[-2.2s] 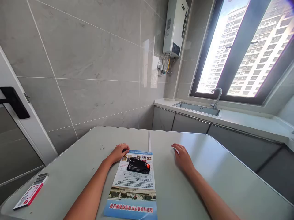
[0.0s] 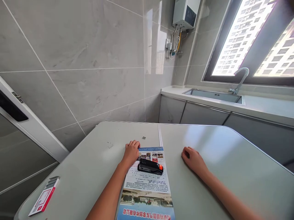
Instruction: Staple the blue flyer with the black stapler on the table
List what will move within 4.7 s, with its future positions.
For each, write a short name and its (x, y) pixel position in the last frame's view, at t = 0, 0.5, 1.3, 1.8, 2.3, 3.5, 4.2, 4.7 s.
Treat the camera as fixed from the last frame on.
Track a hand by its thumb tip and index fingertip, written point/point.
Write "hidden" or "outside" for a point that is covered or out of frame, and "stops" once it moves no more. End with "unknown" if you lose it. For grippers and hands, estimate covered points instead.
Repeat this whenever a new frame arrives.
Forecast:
blue printed flyer: (148, 182) (148, 182) (148, 182) (148, 182) (148, 182) (143, 178) stops
left hand: (136, 149)/(140, 148) (136, 148)/(140, 148) (140, 147)/(142, 148) (140, 146)/(142, 148) (140, 146)/(142, 148) (141, 146)/(141, 147) (141, 143)/(141, 148) (144, 147)/(145, 146)
right hand: (184, 152)/(185, 156) (182, 153)/(184, 157) (169, 168)/(170, 172) (167, 167)/(166, 170) (167, 165)/(166, 169) (165, 171)/(162, 171) (165, 173)/(159, 167) (166, 174)/(159, 164)

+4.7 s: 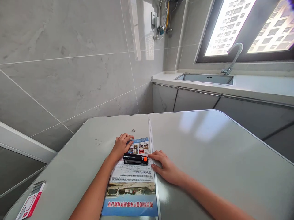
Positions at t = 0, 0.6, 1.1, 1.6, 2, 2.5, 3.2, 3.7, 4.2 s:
blue printed flyer: (132, 173) (146, 174) (152, 174) (158, 173) stops
black stapler with orange button: (136, 159) (147, 160) (154, 159) (158, 158) (157, 158) (157, 154) stops
left hand: (132, 141)/(134, 139) (137, 146)/(139, 144) (141, 150)/(145, 145) (141, 153)/(146, 148) (141, 153)/(146, 148) (142, 153)/(146, 148) (142, 153)/(146, 148) (137, 147)/(144, 147) (139, 147)/(145, 147)
right hand: (153, 166)/(146, 157) (161, 158)/(157, 156) (169, 155)/(175, 163) (168, 147)/(167, 152) (161, 161)/(157, 155) (163, 151)/(161, 150) (169, 148)/(174, 158) (169, 150)/(176, 156) (158, 159)/(153, 151)

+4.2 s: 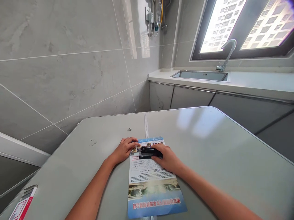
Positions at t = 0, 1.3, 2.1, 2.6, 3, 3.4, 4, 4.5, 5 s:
blue printed flyer: (152, 172) (147, 165) (153, 177) (150, 174) (150, 174) (152, 173) stops
black stapler with orange button: (151, 153) (152, 155) (157, 169) (156, 171) (156, 169) (158, 166) stops
short strip of staples: hidden hidden hidden (141, 152) (141, 149) (167, 131) (167, 128) stops
left hand: (135, 146)/(141, 146) (127, 136)/(128, 133) (146, 155)/(148, 155) (148, 159)/(146, 157) (148, 156)/(148, 154) (141, 150)/(146, 146) (143, 150)/(148, 146) (130, 138)/(133, 135) (131, 140)/(135, 133)
right hand: (154, 158)/(149, 149) (155, 157)/(152, 151) (161, 174)/(154, 167) (152, 171)/(144, 159) (153, 168)/(146, 154) (170, 136)/(169, 133) (169, 137)/(167, 138) (170, 136)/(166, 135) (168, 137)/(166, 139)

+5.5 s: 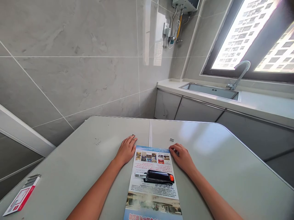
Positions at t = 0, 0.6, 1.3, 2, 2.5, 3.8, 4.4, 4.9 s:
black stapler with orange button: (159, 177) (159, 178) (159, 165) (159, 162) (159, 162) (163, 166) (177, 153) (175, 154)
left hand: (134, 145)/(137, 139) (130, 143)/(134, 143) (140, 147)/(141, 145) (145, 154)/(146, 153) (147, 159)/(148, 158) (150, 163)/(151, 158) (144, 156)/(145, 149) (143, 157)/(146, 151)
right hand: (171, 148)/(169, 151) (169, 181)/(160, 163) (160, 169)/(159, 164) (160, 166)/(158, 160) (160, 167)/(159, 162) (161, 169)/(161, 163) (174, 154)/(173, 149) (171, 156)/(171, 152)

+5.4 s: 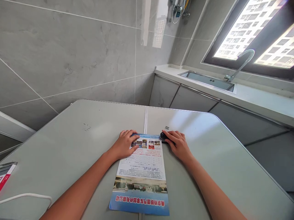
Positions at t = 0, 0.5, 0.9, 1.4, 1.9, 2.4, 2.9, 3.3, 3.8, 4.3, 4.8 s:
blue printed flyer: (142, 167) (142, 168) (141, 168) (141, 167) (143, 167) (153, 165) (171, 165) stops
black stapler with orange button: (168, 138) (167, 137) (166, 136) (168, 134) (159, 140) (159, 153) (177, 153) stops
left hand: (138, 145)/(140, 138) (138, 146)/(140, 139) (138, 146)/(140, 139) (137, 145)/(140, 138) (139, 146)/(140, 137) (133, 135)/(135, 133) (127, 126)/(128, 130) (112, 121)/(108, 133) (113, 123)/(108, 134) (115, 124)/(109, 134) (117, 125)/(111, 134)
right hand: (167, 138)/(162, 131) (166, 137)/(159, 131) (166, 139)/(157, 134) (174, 137)/(168, 128) (165, 143)/(161, 136) (163, 157)/(158, 151) (183, 150)/(182, 145) (190, 131)/(198, 140) (187, 134)/(196, 141) (186, 134)/(194, 143) (185, 134)/(194, 143)

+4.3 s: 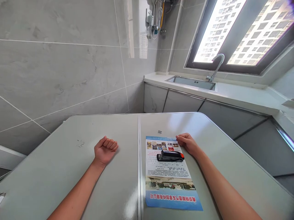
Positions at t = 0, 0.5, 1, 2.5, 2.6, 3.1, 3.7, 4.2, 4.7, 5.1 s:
blue printed flyer: (168, 169) (168, 169) (168, 169) (168, 169) (168, 169) (168, 172) (149, 181) (124, 181) (111, 177) (114, 176)
black stapler with orange button: (170, 156) (170, 156) (170, 156) (170, 156) (170, 156) (169, 158) (151, 166) (128, 166) (117, 163) (119, 162)
left hand: (108, 137)/(103, 147) (110, 137)/(105, 147) (110, 137)/(105, 147) (112, 137)/(106, 147) (112, 137)/(106, 147) (117, 138)/(110, 148) (131, 147)/(133, 149) (115, 144)/(117, 146) (105, 144)/(109, 143) (107, 144)/(110, 143)
right hand: (176, 136)/(186, 143) (176, 136)/(186, 143) (175, 137)/(185, 143) (174, 137)/(185, 144) (175, 138)/(185, 144) (171, 165)/(164, 157) (154, 173)/(147, 167) (129, 174)/(123, 166) (121, 158)/(120, 149) (160, 134)/(159, 134)

